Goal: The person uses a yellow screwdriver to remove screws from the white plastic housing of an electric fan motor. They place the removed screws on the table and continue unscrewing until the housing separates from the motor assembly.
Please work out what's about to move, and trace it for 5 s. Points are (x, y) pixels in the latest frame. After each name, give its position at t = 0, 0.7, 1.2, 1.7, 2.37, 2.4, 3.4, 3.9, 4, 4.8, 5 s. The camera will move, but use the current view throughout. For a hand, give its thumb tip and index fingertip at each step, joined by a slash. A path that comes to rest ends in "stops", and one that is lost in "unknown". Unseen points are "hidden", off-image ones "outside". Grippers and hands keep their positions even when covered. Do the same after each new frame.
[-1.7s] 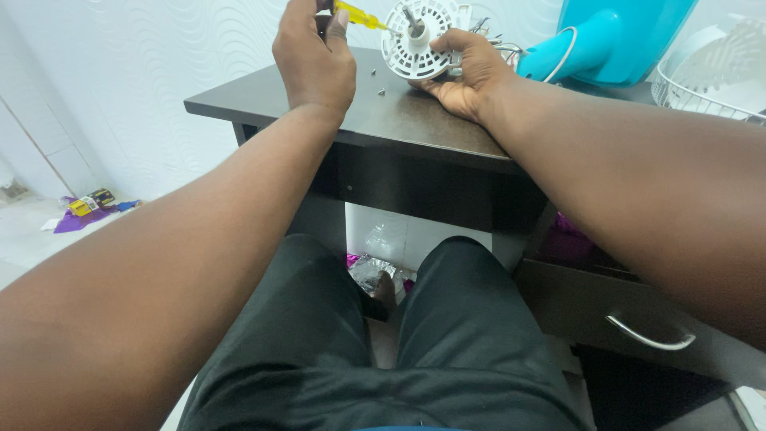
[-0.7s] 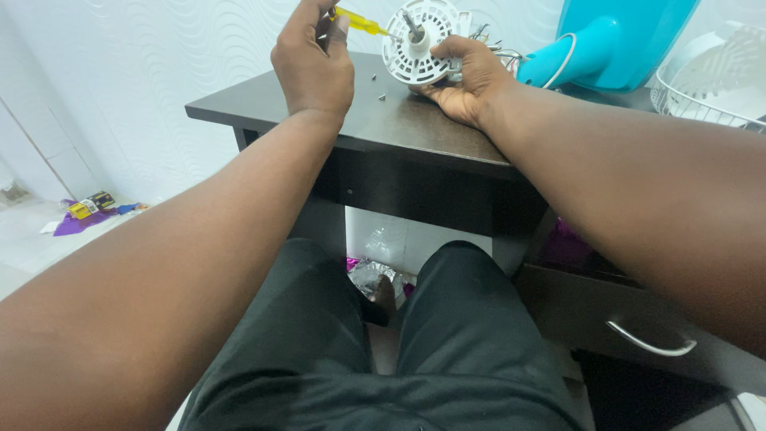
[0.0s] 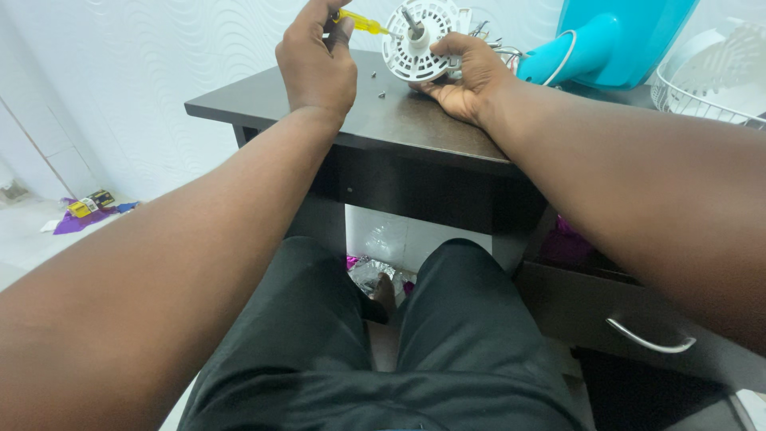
left hand: (346, 22)/(345, 2) (353, 1)/(330, 24) (358, 3)/(332, 24) (361, 7)/(335, 25) (364, 9)/(337, 22) (364, 10)/(337, 22) (350, 26)/(352, 8) (337, 30)/(348, 2) (338, 31)/(349, 1) (348, 2)/(331, 22) (348, 6)/(330, 28)

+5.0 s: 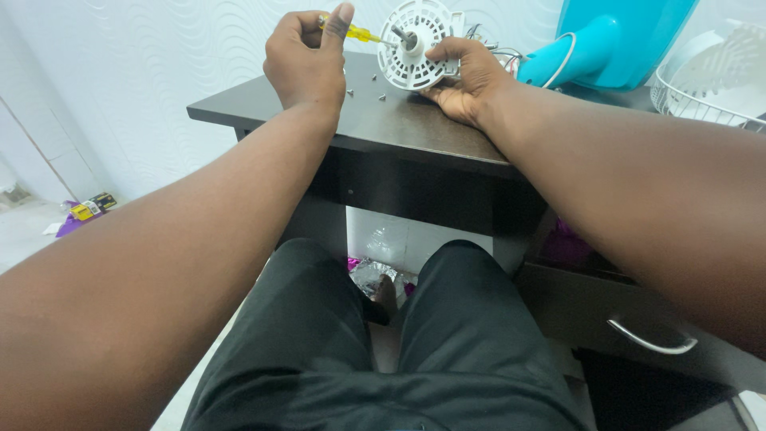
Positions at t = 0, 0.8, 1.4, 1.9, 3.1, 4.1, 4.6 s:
left hand: (347, 9)/(330, 31) (356, 11)/(341, 24) (343, 23)/(342, 9) (346, 11)/(340, 20) (358, 6)/(340, 36) (367, 15)/(346, 38) (360, 14)/(349, 22)

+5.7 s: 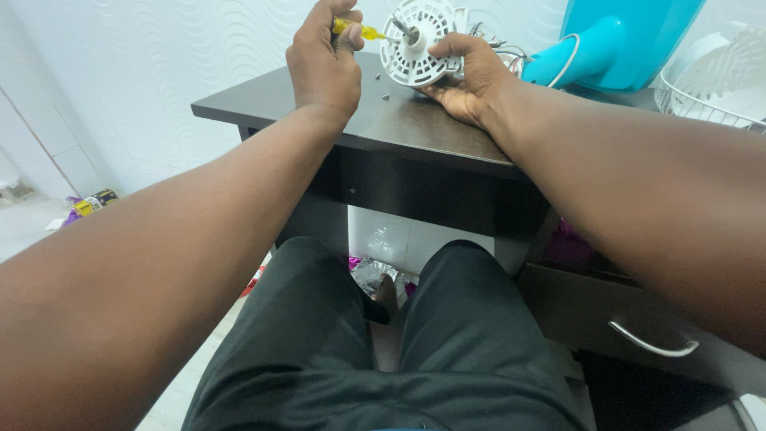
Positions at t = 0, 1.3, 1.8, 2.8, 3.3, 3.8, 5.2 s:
left hand: (353, 26)/(352, 5) (361, 6)/(351, 35) (364, 11)/(348, 47) (360, 16)/(349, 32) (361, 20)/(350, 30) (357, 36)/(355, 28) (364, 16)/(343, 36)

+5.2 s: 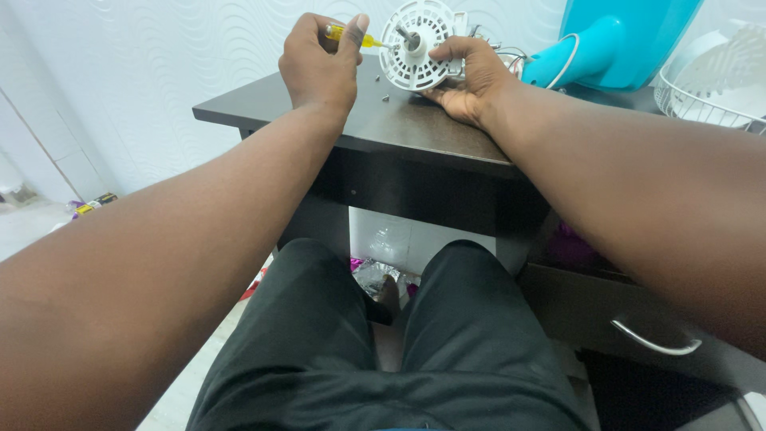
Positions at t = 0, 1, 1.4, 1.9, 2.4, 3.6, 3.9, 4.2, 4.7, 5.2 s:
yellow screwdriver: (364, 40) (367, 39) (368, 38) (361, 38) (366, 32) (317, 42) (307, 45) (287, 44) (313, 49) (289, 41)
fan motor with white plastic housing: (420, 47) (421, 49) (421, 48) (417, 46) (423, 43) (419, 46) (431, 46) (441, 45) stops
left hand: (362, 18)/(343, 38) (368, 25)/(351, 26) (367, 25)/(355, 29) (358, 25)/(347, 26) (359, 24)/(352, 25) (309, 52)/(314, 56) (285, 61)/(300, 69) (271, 64)/(292, 80) (348, 92)/(331, 97) (314, 69)/(315, 79)
right hand: (435, 52)/(438, 43) (435, 54)/(433, 41) (434, 54)/(439, 42) (434, 54)/(438, 50) (439, 51)/(437, 38) (437, 43)/(441, 42) (451, 42)/(447, 39) (462, 44)/(454, 45) stops

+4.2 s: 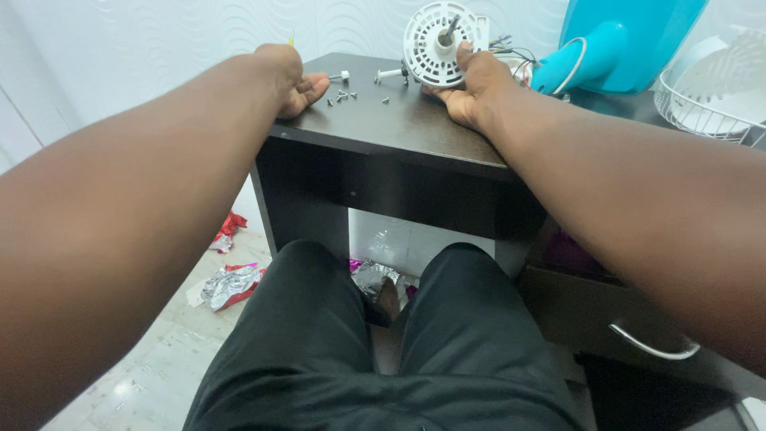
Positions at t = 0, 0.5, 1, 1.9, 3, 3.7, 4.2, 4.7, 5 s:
yellow screwdriver: (291, 42) (316, 47) (293, 39) (273, 21) (339, 36) (383, 58) (378, 51) (375, 38) (373, 29)
left hand: (275, 61)/(295, 78) (351, 91)/(333, 96) (317, 67)/(318, 78) (282, 20)/(298, 53) (344, 48)/(329, 45) (305, 69)/(296, 68) (288, 72)/(281, 76) (369, 37)/(367, 45) (380, 31)/(373, 30)

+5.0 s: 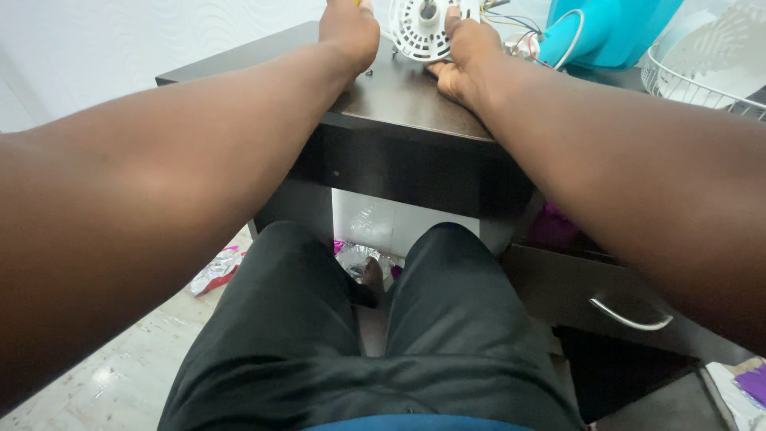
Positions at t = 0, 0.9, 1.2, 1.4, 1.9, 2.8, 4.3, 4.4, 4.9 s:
yellow screwdriver: (357, 2) (358, 3) (363, 3) (362, 2) outside outside outside outside outside
fan motor with white plastic housing: (427, 23) (417, 30) (416, 29) (412, 27) (416, 28) (426, 31) (421, 33) (417, 33) (414, 41)
left hand: (364, 5)/(356, 4) (372, 8)/(365, 20) (380, 14)/(377, 14) (380, 11)/(377, 11) outside (382, 6)/(371, 6) (379, 1)/outside (379, 8)/outside (398, 2)/(395, 2)
right hand: (451, 14)/(447, 10) (435, 12)/(446, 3) (432, 13)/(444, 5) (428, 13)/(434, 11) (433, 18)/(434, 18) (454, 43)/(472, 41) (457, 20)/(472, 25) (440, 0)/(449, 5) (408, 1)/(411, 8)

